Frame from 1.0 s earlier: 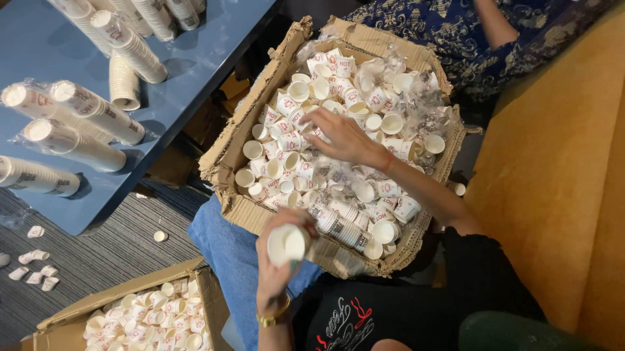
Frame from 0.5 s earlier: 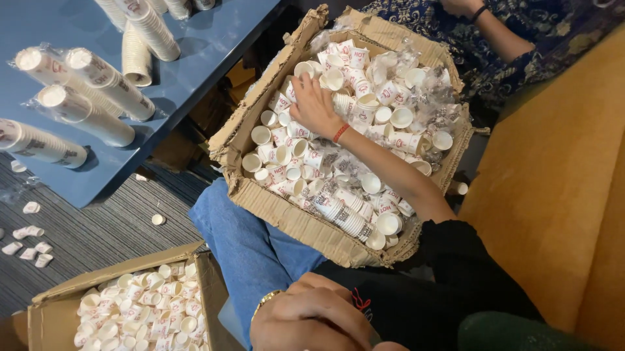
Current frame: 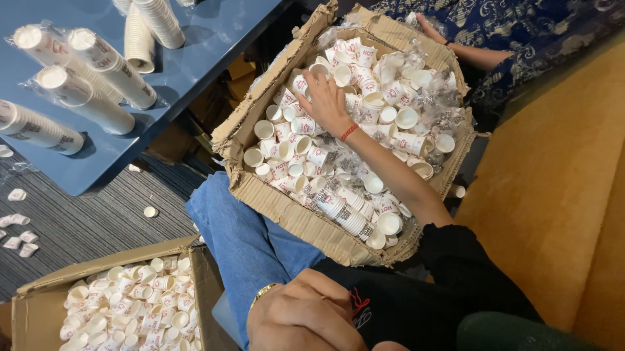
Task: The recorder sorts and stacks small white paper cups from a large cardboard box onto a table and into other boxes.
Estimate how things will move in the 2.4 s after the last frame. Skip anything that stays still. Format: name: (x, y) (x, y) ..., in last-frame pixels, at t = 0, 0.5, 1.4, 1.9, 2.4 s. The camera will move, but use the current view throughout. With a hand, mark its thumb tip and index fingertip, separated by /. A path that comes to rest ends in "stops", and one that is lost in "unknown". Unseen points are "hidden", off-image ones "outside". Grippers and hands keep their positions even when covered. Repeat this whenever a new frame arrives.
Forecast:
white paper cup with red print: (302, 86) (317, 100) (339, 151) (337, 142) (595, 259)
left hand: (328, 341)/(332, 343) outside (331, 183)/(317, 151) (331, 175)/(327, 157) (335, 171)/(326, 152)
right hand: (298, 96)/(304, 70) (316, 116)/(317, 89) (341, 159)/(327, 136) (336, 153)/(328, 130) (599, 37)/outside

